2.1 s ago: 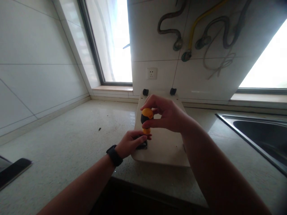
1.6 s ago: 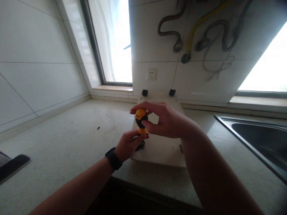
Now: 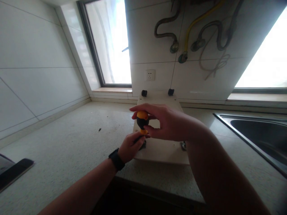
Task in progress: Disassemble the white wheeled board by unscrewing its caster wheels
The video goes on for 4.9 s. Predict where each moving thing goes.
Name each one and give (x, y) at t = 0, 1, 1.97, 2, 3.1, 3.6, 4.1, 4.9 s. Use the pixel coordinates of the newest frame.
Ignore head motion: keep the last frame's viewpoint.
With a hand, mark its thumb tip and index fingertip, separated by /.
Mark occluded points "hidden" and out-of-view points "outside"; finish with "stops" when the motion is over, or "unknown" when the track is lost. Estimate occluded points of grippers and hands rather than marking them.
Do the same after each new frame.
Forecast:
right hand: (145, 127)/(130, 110) (144, 126)/(131, 111) (139, 126)/(128, 111) (141, 126)/(128, 110) (143, 127)/(131, 112) (143, 124)/(132, 109) (139, 133)/(134, 122) (143, 127)/(132, 111)

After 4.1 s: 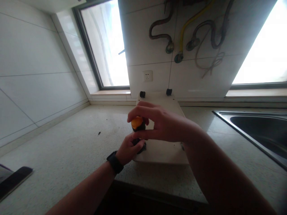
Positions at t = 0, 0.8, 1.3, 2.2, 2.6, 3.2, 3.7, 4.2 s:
orange and black screwdriver: (138, 127) (139, 121) (139, 123) (134, 124) (137, 120) (147, 110) (149, 104) hidden
small dark screw: hidden hidden hidden hidden hidden (145, 134) (140, 133) (138, 130)
left hand: (144, 141)/(145, 140) (144, 140)/(146, 138) (143, 140)/(144, 140) (144, 139)/(142, 136) (145, 138)/(143, 137) (141, 134)/(143, 131) (140, 131)/(141, 129) (137, 130)/(138, 127)
right hand: (137, 136)/(130, 124) (141, 129)/(129, 113) (142, 129)/(125, 119) (136, 131)/(128, 119) (139, 127)/(132, 115) (149, 112)/(143, 98) (150, 106)/(146, 89) unknown

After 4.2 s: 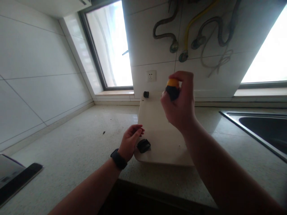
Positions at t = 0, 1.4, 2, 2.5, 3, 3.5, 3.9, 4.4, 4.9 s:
black caster wheel: (143, 146) (143, 146) (143, 146) (144, 142) (139, 138) (100, 120) (93, 125) (95, 127) (95, 127)
small dark screw: (143, 130) (103, 132) hidden hidden hidden hidden hidden hidden hidden
left hand: (142, 130)/(142, 127) (104, 132)/(103, 131) (109, 122)/(111, 123) (147, 157)/(152, 138) (142, 146)/(148, 134) (106, 123)/(103, 118) (98, 127)/(94, 124) (103, 123)/(100, 118) (161, 170)/(169, 159)

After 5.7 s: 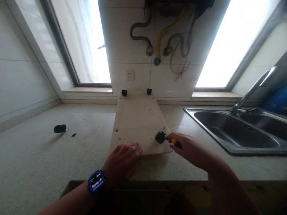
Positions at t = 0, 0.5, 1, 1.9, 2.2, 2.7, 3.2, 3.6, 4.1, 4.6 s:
orange and black screwdriver: (176, 143) (175, 141) (173, 144) (174, 146) (175, 145) (175, 108) (162, 113) (162, 115) (161, 117) (161, 118)
left hand: (133, 161)/(142, 151) (133, 161)/(142, 151) (132, 163)/(143, 152) (148, 146)/(147, 145) (152, 132)/(155, 130) (150, 133)/(154, 128) (152, 135)/(158, 129) (153, 136)/(160, 131) (153, 136)/(159, 132) (155, 137)/(161, 133)
right hand: (172, 145)/(168, 142) (170, 142)/(167, 134) (173, 146)/(160, 138) (173, 147)/(163, 145) (174, 145)/(164, 144) (176, 106)/(180, 95) (161, 114)/(163, 106) (160, 114)/(162, 107) (158, 115)/(161, 109) (165, 120)/(156, 107)

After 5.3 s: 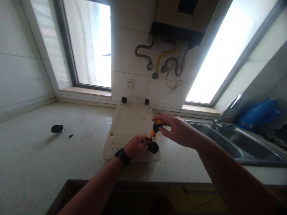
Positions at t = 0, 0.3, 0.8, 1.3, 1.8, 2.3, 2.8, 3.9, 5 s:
right hand: (159, 128)/(151, 120) (155, 125)/(154, 117) (158, 128)/(154, 117) (155, 131)/(159, 119) (155, 129)/(156, 121) (156, 128)/(155, 120) (153, 130)/(152, 120) (157, 131)/(152, 118) (154, 129)/(152, 116)

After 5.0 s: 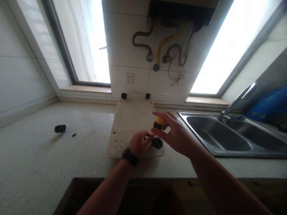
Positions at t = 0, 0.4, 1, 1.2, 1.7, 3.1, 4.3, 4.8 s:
orange and black screwdriver: (158, 125) (157, 123) (153, 126) (154, 125) (174, 118) hidden (169, 154) (169, 153)
small dark screw: hidden hidden hidden hidden (148, 138) (148, 135) (68, 136) (72, 136)
left hand: (156, 137)/(153, 138) (154, 137)/(156, 137) (155, 137)/(151, 138) (155, 137)/(151, 137) (143, 128)/(150, 134) (149, 133)/(151, 137) (70, 135)/(66, 137) (72, 135)/(70, 135)
right hand: (155, 128)/(153, 114) (160, 126)/(155, 111) (155, 131)/(151, 116) (157, 130)/(152, 114) (179, 118)/(182, 107) unknown

